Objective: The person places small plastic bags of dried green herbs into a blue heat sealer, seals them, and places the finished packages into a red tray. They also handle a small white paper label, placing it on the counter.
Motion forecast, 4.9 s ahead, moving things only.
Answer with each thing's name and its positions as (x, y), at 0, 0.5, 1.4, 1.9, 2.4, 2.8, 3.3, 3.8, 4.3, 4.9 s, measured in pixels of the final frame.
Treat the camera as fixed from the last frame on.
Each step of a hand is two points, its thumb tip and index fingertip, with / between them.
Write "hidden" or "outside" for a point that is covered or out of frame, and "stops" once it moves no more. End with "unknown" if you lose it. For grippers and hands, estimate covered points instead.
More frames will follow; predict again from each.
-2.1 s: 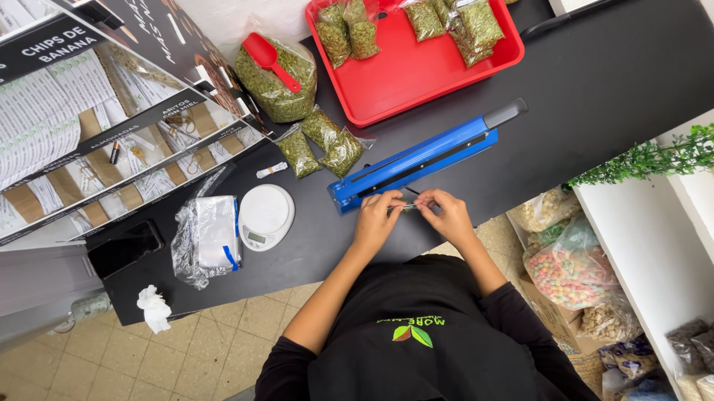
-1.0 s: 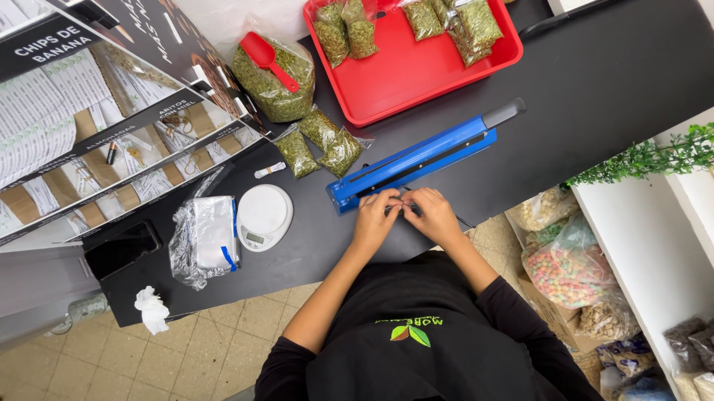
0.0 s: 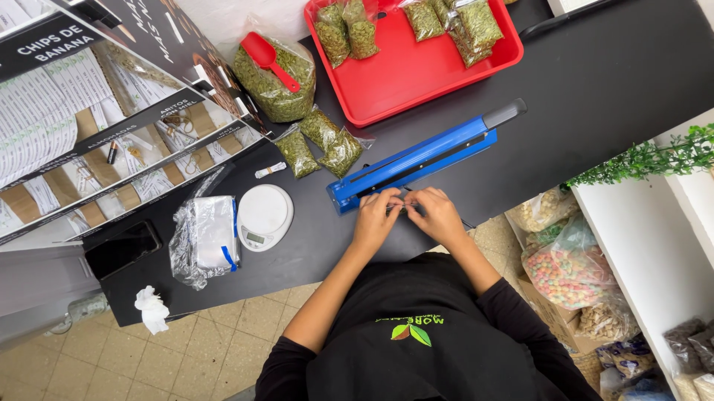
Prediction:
left hand: (399, 206)/(400, 193) (399, 205)/(398, 194) (387, 206)/(388, 193) (373, 206)/(375, 192) (362, 204)/(365, 194) (382, 212)/(377, 193) (376, 210)/(375, 195) (404, 204)/(409, 187) (383, 205)/(387, 191) (389, 209)/(395, 201)

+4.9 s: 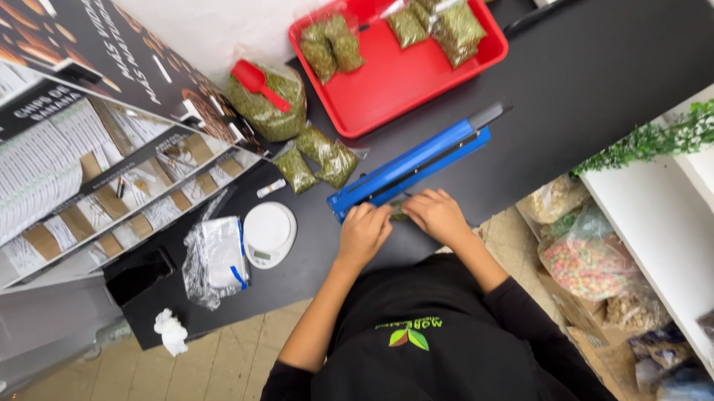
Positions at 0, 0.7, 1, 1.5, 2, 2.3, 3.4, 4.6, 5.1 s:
small labeled plastic bag of green herbs: (397, 212) (408, 212) (407, 211) (426, 215) (437, 217) (437, 216) (427, 217) stops
left hand: (386, 217)/(391, 209) (400, 208)/(406, 198) (399, 208)/(404, 197) (408, 210)/(405, 185) (412, 205)/(411, 188) (433, 212)/(435, 201) (407, 213)/(402, 202) (418, 217)/(419, 203) (418, 217)/(419, 202)
right hand: (405, 211)/(407, 210) (422, 203)/(428, 206) (421, 207)/(420, 193) (435, 207)/(434, 207) (446, 210)/(444, 209) (443, 210)/(441, 211) (438, 211)/(437, 211) (438, 210)/(436, 202) (434, 210)/(433, 209)

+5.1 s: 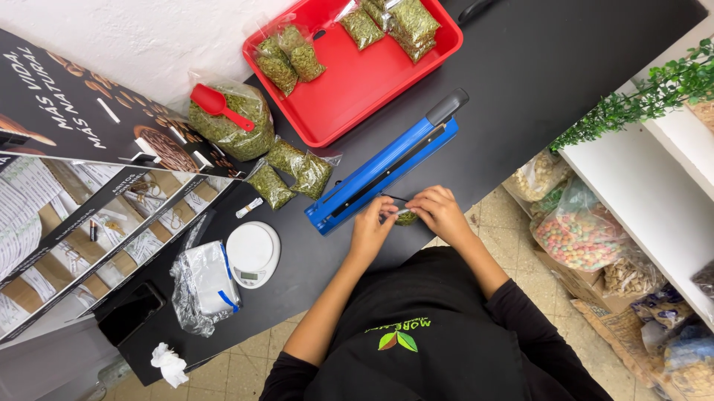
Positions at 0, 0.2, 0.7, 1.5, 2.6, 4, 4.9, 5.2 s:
left hand: (396, 216)/(393, 202) (395, 216)/(393, 201) (393, 215)/(391, 201) (389, 215)/(387, 200) (388, 212)/(388, 195) (397, 214)/(400, 199) (391, 214)/(392, 199) (380, 215)/(381, 199)
right hand: (409, 208)/(408, 207) (407, 210)/(407, 207) (405, 210)/(406, 208) (406, 209)/(407, 209) (407, 209)/(407, 208) (421, 200)/(425, 202) (406, 207)/(408, 208) (409, 205)/(411, 206)

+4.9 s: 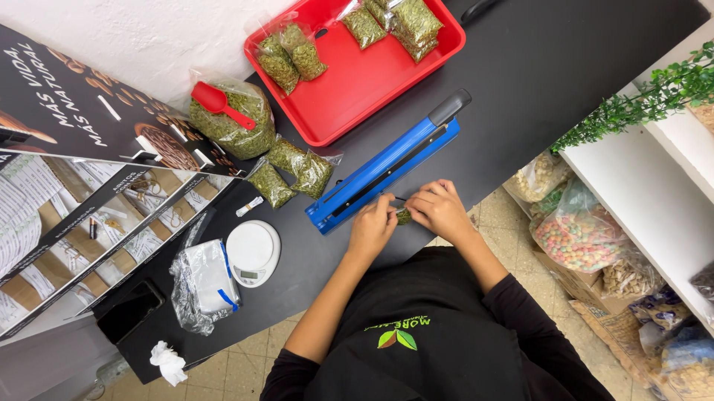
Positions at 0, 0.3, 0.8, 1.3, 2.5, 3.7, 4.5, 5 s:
small labeled plastic bag of green herbs: (403, 215) (400, 212) (409, 212) (409, 209) (408, 210) (442, 225) (437, 200) (431, 178)
left hand: (392, 214)/(393, 199) (382, 215)/(383, 199) (401, 208)/(406, 195) (398, 209)/(402, 198) (402, 208)/(406, 187) (427, 209)/(426, 187) (398, 200)/(400, 185) (451, 116)/(472, 95)
right hand: (407, 207)/(410, 208) (411, 205)/(412, 206) (413, 205)/(416, 205) (427, 199)/(426, 195) (408, 205)/(410, 204) (458, 237)/(433, 204) (448, 205)/(438, 181) (437, 172)/(430, 159)

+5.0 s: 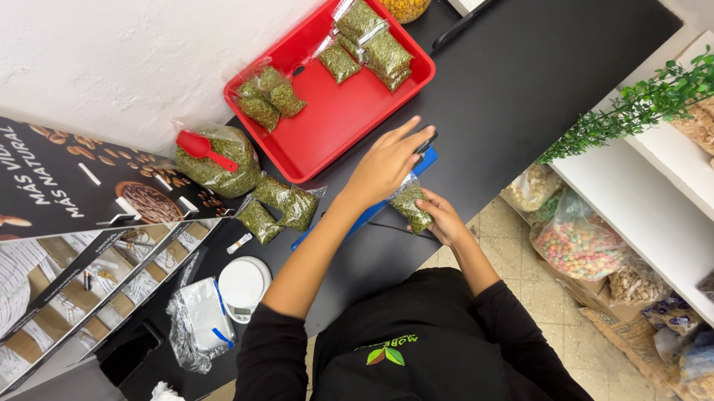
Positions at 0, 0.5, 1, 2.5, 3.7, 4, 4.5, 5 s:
left hand: (414, 153)/(432, 132) (425, 146)/(443, 133) (426, 148)/(440, 136) (428, 147)/(437, 137) (429, 148)/(438, 136) (432, 151)/(438, 133) (411, 161)/(434, 119) (365, 222)/(373, 218)
right hand: (414, 200)/(409, 186) (409, 190)/(405, 181) stops

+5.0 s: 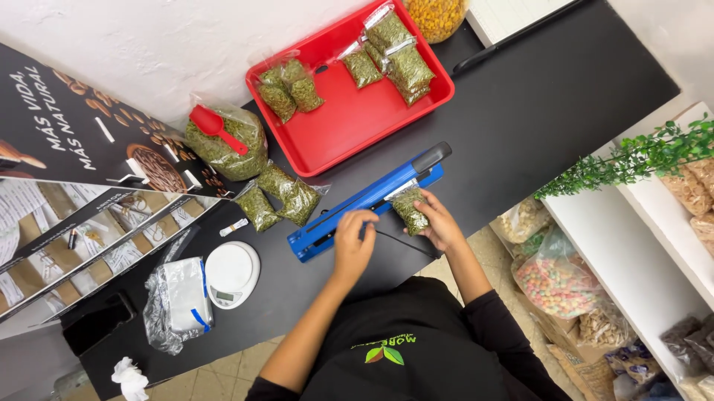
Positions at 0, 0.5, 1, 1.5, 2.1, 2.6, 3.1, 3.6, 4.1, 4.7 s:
small labeled plastic bag of green herbs: (409, 208) (411, 212) (410, 214) (410, 218) (411, 233) (376, 190) (363, 82) (366, 61) (365, 57) (365, 52)
left hand: (370, 224)/(380, 222) (404, 217)/(404, 215) (403, 209)/(403, 205) (403, 212)/(404, 206) (421, 242)/(411, 219) (387, 203)/(372, 180) (380, 85)/(351, 80) (376, 69)/(357, 70) (375, 56)/(350, 66) (374, 71)/(346, 55)
right hand: (414, 201)/(413, 189) (418, 203)/(417, 192) (418, 202)/(414, 195) (409, 188)/(415, 188) (419, 208)/(420, 203) (482, 164)/(478, 164) (481, 167)/(491, 154) stops

